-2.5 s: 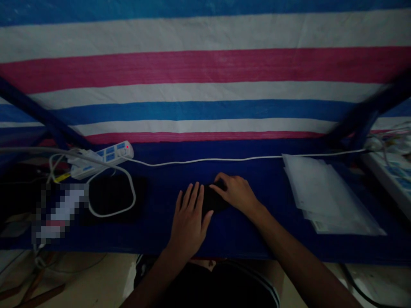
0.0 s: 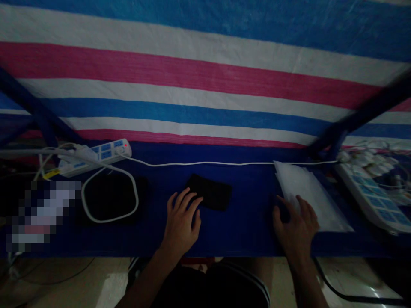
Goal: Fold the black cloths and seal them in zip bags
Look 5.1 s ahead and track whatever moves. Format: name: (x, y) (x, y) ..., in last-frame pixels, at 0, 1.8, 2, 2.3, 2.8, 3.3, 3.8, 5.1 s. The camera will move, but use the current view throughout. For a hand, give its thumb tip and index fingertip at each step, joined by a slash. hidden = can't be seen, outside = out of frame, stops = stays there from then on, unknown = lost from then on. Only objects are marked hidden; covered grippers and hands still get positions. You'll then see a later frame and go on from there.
black cloth: (211, 192) (211, 192) (211, 192) (211, 192) (211, 183) (224, 179) (228, 161) (224, 167)
translucent zip bag with barcode label: (307, 194) (273, 232) (231, 259) (190, 231) (183, 220) (186, 216) (194, 203) (187, 169)
left hand: (196, 210)/(204, 199) (216, 240)/(221, 210) (218, 296)/(225, 242) (185, 248)/(200, 234) (193, 233)/(201, 212) (198, 229)/(199, 201) (203, 202)/(201, 190) (200, 171)/(198, 175)
right hand: (276, 206)/(278, 197) (302, 232)/(293, 215) (244, 223)/(234, 218) (216, 206)/(208, 202) (209, 187)/(219, 180) (225, 177)/(227, 174) (230, 159)/(228, 156) (228, 165)/(226, 163)

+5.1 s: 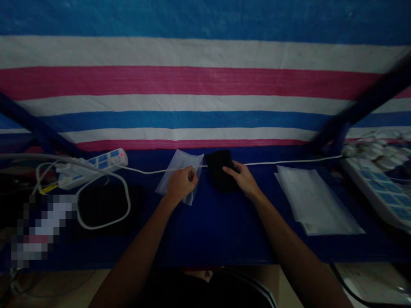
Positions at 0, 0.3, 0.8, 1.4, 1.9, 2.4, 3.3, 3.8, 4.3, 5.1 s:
black cloth: (220, 170) (214, 179) (214, 179) (214, 181) (212, 178) (212, 179) (209, 176) (206, 177) (206, 175) (205, 165)
translucent zip bag with barcode label: (182, 175) (183, 175) (187, 177) (189, 178) (189, 175) (188, 175) (187, 174) (185, 175) (190, 172) (206, 168)
left hand: (195, 175)/(194, 179) (195, 174)/(195, 178) (203, 175)/(200, 180) (206, 177)/(203, 182) (207, 176)/(203, 182) (205, 175)/(202, 181) (203, 173)/(201, 178) (201, 173)/(200, 172) (204, 176)/(205, 179) (218, 183)/(220, 183)
right hand: (222, 168)/(221, 165) (215, 176)/(213, 172) (213, 176)/(213, 174) (211, 178)/(215, 181) (210, 173)/(212, 176) (211, 176)/(215, 183) (207, 177)/(208, 180) (204, 181)/(206, 183) (204, 181)/(206, 184) (208, 182)/(206, 180)

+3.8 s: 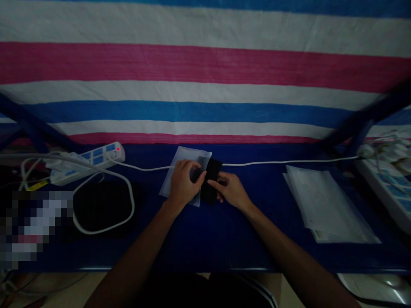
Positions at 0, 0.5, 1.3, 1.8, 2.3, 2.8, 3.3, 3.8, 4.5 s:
black cloth: (211, 179) (211, 177) (210, 166) (208, 169) (212, 171) (219, 196) (220, 210) (218, 218) (214, 170)
translucent zip bag with barcode label: (186, 174) (191, 170) (210, 168) (211, 174) (214, 175) (220, 197) (222, 210) (219, 217) (214, 168)
left hand: (203, 172)/(202, 171) (207, 176)/(208, 179) (222, 184)/(225, 185) (209, 176)/(212, 166) (215, 185)/(219, 167) (216, 184)/(213, 191) (212, 182)/(214, 179) (208, 177)/(207, 177) (190, 160)/(187, 162)
right hand: (207, 181)/(209, 183) (207, 181)/(209, 184) (211, 182)/(209, 180) (229, 175)/(229, 182) (229, 167)/(234, 151) (224, 171)/(234, 163) (221, 180)/(224, 183) (218, 189)/(216, 187) (242, 164)/(241, 165)

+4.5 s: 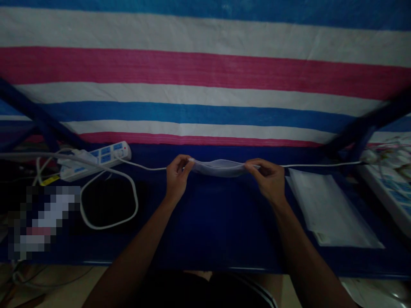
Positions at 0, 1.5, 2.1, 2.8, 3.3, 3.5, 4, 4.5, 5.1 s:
black cloth: (218, 170) (218, 180) (223, 186) (235, 196) (243, 197) (243, 198) (234, 198) (227, 196) (224, 200)
translucent zip bag with barcode label: (218, 169) (218, 177) (221, 181) (235, 190) (245, 193) (245, 193) (237, 193) (228, 192) (224, 196)
left hand: (195, 160)/(192, 162) (193, 159)/(187, 168) (196, 160)/(192, 169) (209, 172)/(207, 179) (216, 179)/(214, 184) (217, 179)/(215, 185) (213, 174)/(210, 180) (205, 168)/(203, 174) (205, 170)/(202, 176)
right hand: (245, 165)/(244, 166) (246, 163)/(244, 165) (245, 162)/(243, 165) (244, 166)/(240, 161) (217, 176)/(212, 173) (218, 174)/(215, 174) (226, 171)/(224, 172) (228, 171)/(226, 174) (225, 175)/(223, 177)

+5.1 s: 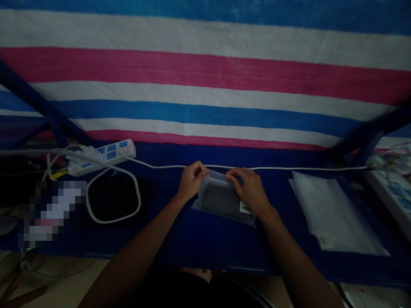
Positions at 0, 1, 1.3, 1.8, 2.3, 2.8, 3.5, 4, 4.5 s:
black cloth: (225, 200) (212, 189) (212, 188) (211, 189) (214, 189) (213, 189) (217, 170) (182, 152) (176, 156)
translucent zip bag with barcode label: (226, 196) (212, 185) (212, 185) (211, 186) (214, 186) (213, 185) (217, 165) (180, 148) (175, 153)
left hand: (208, 169)/(205, 175) (191, 161)/(190, 167) (191, 161)/(190, 167) (192, 160)/(189, 166) (193, 161)/(190, 167) (195, 160)/(191, 166) (194, 160)/(195, 160) (173, 151)/(169, 151) (193, 165)/(191, 152)
right hand: (228, 175)/(225, 177) (240, 168)/(238, 171) (240, 168)/(239, 172) (238, 170)/(239, 177) (242, 169)/(242, 175) (242, 168)/(244, 177) (236, 172)/(235, 177) (238, 169)/(235, 166) (233, 172)/(230, 173)

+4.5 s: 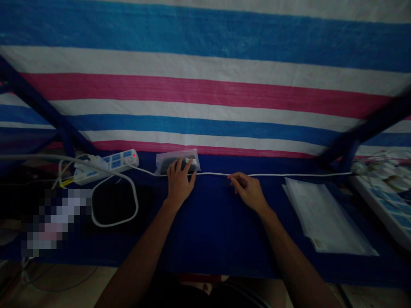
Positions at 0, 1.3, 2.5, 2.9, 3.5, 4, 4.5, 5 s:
black cloth: (178, 164) (171, 165) stops
black cloth: (119, 204) (119, 204) (119, 204) (121, 205) (168, 207) (208, 204) (208, 206) (209, 217)
left hand: (194, 172)/(192, 160) (188, 172)/(186, 166) (148, 214)/(145, 198) (140, 209)/(140, 194) (162, 218)/(170, 204) (208, 223)/(218, 210) (196, 216)/(205, 201) (194, 213)/(198, 204)
right hand: (231, 178)/(228, 179) (216, 193)/(212, 195) (219, 191)/(217, 192) (219, 190)/(216, 191) (221, 188)/(218, 190) (217, 206)/(213, 189) (218, 217)/(210, 195) (222, 215)/(217, 206)

